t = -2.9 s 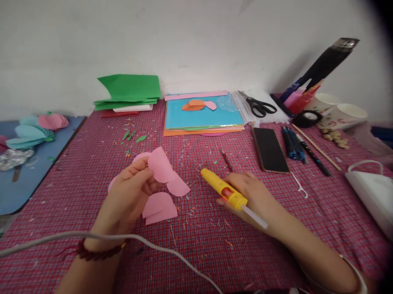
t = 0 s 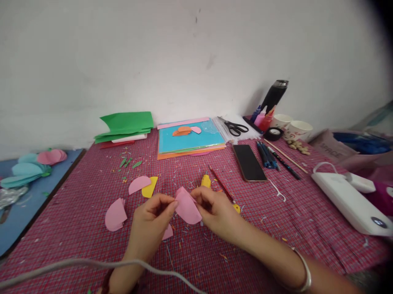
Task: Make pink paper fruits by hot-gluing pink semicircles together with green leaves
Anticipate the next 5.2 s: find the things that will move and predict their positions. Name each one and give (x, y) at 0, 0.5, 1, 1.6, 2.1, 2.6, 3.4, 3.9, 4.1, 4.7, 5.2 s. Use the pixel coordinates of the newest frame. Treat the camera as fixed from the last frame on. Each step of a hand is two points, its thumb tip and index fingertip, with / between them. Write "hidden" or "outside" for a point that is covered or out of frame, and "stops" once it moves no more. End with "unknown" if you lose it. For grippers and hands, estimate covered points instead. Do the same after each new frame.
layered pink paper semicircle: (188, 204) (187, 206) (186, 207) (188, 205) (185, 196) (187, 198) (188, 209) (188, 215) (189, 212) (187, 210) (189, 222)
left hand: (179, 202)/(177, 207) (178, 201)/(174, 208) (179, 200)/(175, 199) (180, 205)/(176, 209) (177, 200)/(172, 202) (180, 204)/(173, 208) (187, 213)/(183, 200) (185, 211)/(186, 220) (178, 207)/(174, 217) (179, 208)/(173, 216) (182, 211)/(179, 225)
right hand: (192, 206)/(189, 205) (193, 206)/(187, 205) (193, 206)/(187, 207) (197, 199)/(191, 195) (201, 196)/(195, 200) (201, 191)/(205, 194) (202, 200)/(205, 197) (201, 206)/(202, 210) (203, 195)/(204, 200) (206, 189)/(211, 197) (190, 216)/(200, 219)

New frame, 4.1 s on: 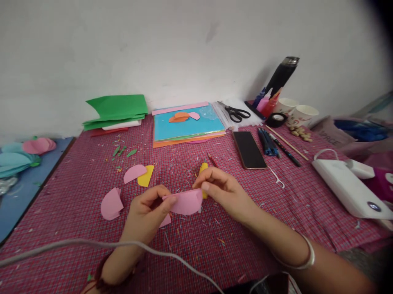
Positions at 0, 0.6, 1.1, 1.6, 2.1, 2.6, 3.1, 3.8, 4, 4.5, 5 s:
yellow hot glue gun: (204, 176) (204, 176) (204, 176) (204, 176) (204, 176) (204, 176) (204, 176) (205, 183) (204, 182) (208, 172) (210, 181)
layered pink paper semicircle: (186, 202) (185, 199) (187, 211) (184, 213) (193, 180) (194, 181) (187, 183) (168, 189) (169, 187) (174, 185) (178, 185)
pink paper semicircle: hidden hidden hidden (163, 218) (163, 218) (159, 216) (171, 195) (161, 186) (156, 185) (160, 182) (166, 177)
left hand: (175, 196)/(171, 206) (176, 197)/(170, 205) (179, 200)/(176, 214) (174, 198)/(169, 211) (150, 217)/(162, 207) (152, 219)/(157, 209) (165, 195)/(162, 191) (158, 183)/(156, 184) (160, 185)/(157, 186) (166, 192)/(164, 191) (170, 203)/(176, 203)
right hand: (201, 184)/(202, 189) (204, 178)/(209, 186) (188, 205)/(198, 208) (189, 219)/(192, 215) (195, 193)/(189, 184) (193, 188)/(192, 187) (193, 194)/(189, 189) (212, 193)/(210, 184) (214, 191)/(212, 183) (214, 181)/(205, 184) (219, 201)/(207, 192)

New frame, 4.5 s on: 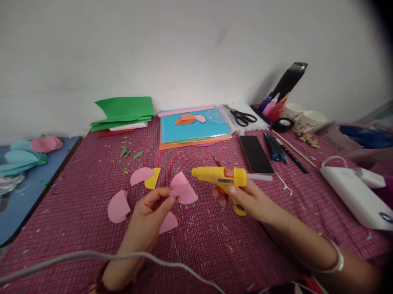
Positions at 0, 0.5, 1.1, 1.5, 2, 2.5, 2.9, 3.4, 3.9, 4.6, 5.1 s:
yellow hot glue gun: (222, 177) (225, 187) (230, 189) (231, 194) (234, 195) (234, 193) (232, 195) (233, 196) (211, 189) (214, 177) (214, 177)
layered pink paper semicircle: (184, 189) (187, 189) (186, 190) (180, 182) (180, 187) (181, 188) (190, 191) (184, 186) (182, 186) (186, 188) (191, 184)
pink paper semicircle: (178, 187) (182, 182) (191, 192) (179, 180) (178, 182) (179, 183) (199, 200) (195, 193) (186, 189) (190, 195) (199, 194)
left hand: (176, 196)/(174, 194) (180, 206)/(186, 206) (177, 204)/(179, 205) (165, 192)/(164, 193) (163, 194)/(159, 193) (163, 196)/(160, 197) (176, 211)/(176, 214) (170, 205)/(171, 209) (165, 196)/(163, 200) (169, 199)/(169, 199) (171, 195)/(170, 192)
right hand: (226, 186)/(215, 188) (230, 207)/(217, 196) (237, 209)/(226, 204) (238, 216)/(221, 200) (248, 215)/(234, 218) (245, 214)/(227, 204) (241, 216)/(226, 212) (239, 217)/(228, 215) (221, 199)/(213, 186) (201, 203)/(202, 206) (204, 196)/(208, 198)

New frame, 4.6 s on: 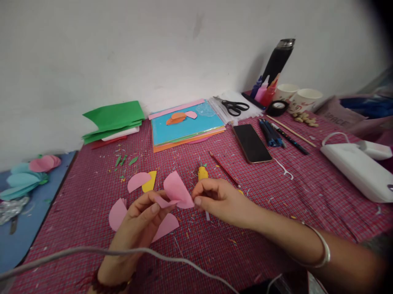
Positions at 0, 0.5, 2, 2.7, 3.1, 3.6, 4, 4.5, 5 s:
layered pink paper semicircle: (178, 189) (185, 185) (182, 190) (182, 192) (182, 195) (182, 198) (181, 207) (180, 231) (175, 217)
pink paper semicircle: (164, 202) (171, 199) (180, 193) (181, 193) hidden hidden hidden hidden hidden
left hand: (162, 203)/(162, 203) (163, 199)/(163, 196) (178, 198)/(174, 209) (178, 197)/(174, 210) (177, 197)/(173, 211) (177, 200)/(167, 213) (154, 195)/(166, 209) (166, 209)/(187, 218) (158, 205)/(173, 201)
right hand: (195, 203)/(197, 205) (199, 195)/(202, 196) (198, 198)/(200, 200) (198, 201)/(200, 203) (199, 203)/(200, 206) (198, 207)/(200, 208) (195, 215)/(198, 212) (195, 226)/(197, 225) (190, 212)/(195, 205)

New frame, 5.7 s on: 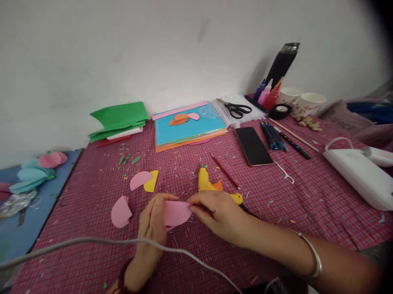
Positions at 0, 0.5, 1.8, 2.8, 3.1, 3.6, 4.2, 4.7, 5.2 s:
yellow hot glue gun: (206, 182) (206, 182) (206, 182) (206, 182) (206, 182) (206, 182) (207, 190) (221, 173) (216, 192)
layered pink paper semicircle: (176, 213) (178, 216) (191, 212) (197, 200) (199, 200) (200, 197) (153, 187) (167, 187) (175, 192)
pink paper semicircle: hidden hidden hidden (169, 225) (172, 202) (172, 197) (148, 200) (163, 205) (171, 210)
left hand: (162, 197)/(176, 202) (169, 199)/(180, 206) (185, 209)/(184, 222) (167, 222)/(161, 226) (165, 199)/(167, 198) (170, 203)/(179, 198) (155, 189)/(149, 192) (165, 193)/(161, 199) (173, 198)/(171, 199)
right hand: (190, 208)/(186, 210) (188, 209)/(186, 212) (190, 200)/(196, 214) (195, 194)/(197, 195) (197, 197)/(197, 189) (199, 188)/(206, 193) (218, 199)/(212, 188) (223, 185)/(213, 187) (211, 204)/(213, 206)

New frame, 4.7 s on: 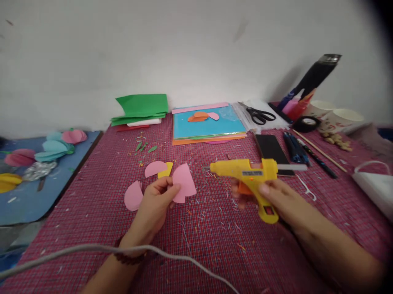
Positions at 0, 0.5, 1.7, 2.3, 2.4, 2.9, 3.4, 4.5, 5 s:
yellow hot glue gun: (247, 174) (238, 194) (233, 195) (230, 201) stops
layered pink paper semicircle: (184, 180) (190, 186) (187, 185) (179, 179) (179, 180) (193, 186) (197, 191) (194, 192) (192, 196)
pink paper semicircle: (179, 197) (185, 203) (183, 202) (176, 197) (176, 197) (188, 205) (190, 210) (184, 210) (180, 213)
left hand: (182, 185)/(177, 190) (188, 192)/(185, 193) (184, 187)/(181, 191) (176, 183)/(173, 186) (176, 182)/(173, 185) (187, 192)/(189, 197) (190, 194)/(189, 204) (186, 192)/(186, 200) (183, 192)/(183, 201)
right hand: (248, 186)/(232, 188) (229, 204)/(231, 206) (229, 207)/(232, 209) (226, 211)/(230, 213) (226, 211)/(231, 213) (227, 210)/(230, 212) (226, 210)/(230, 213) (227, 212)/(232, 215) (228, 210)/(232, 211)

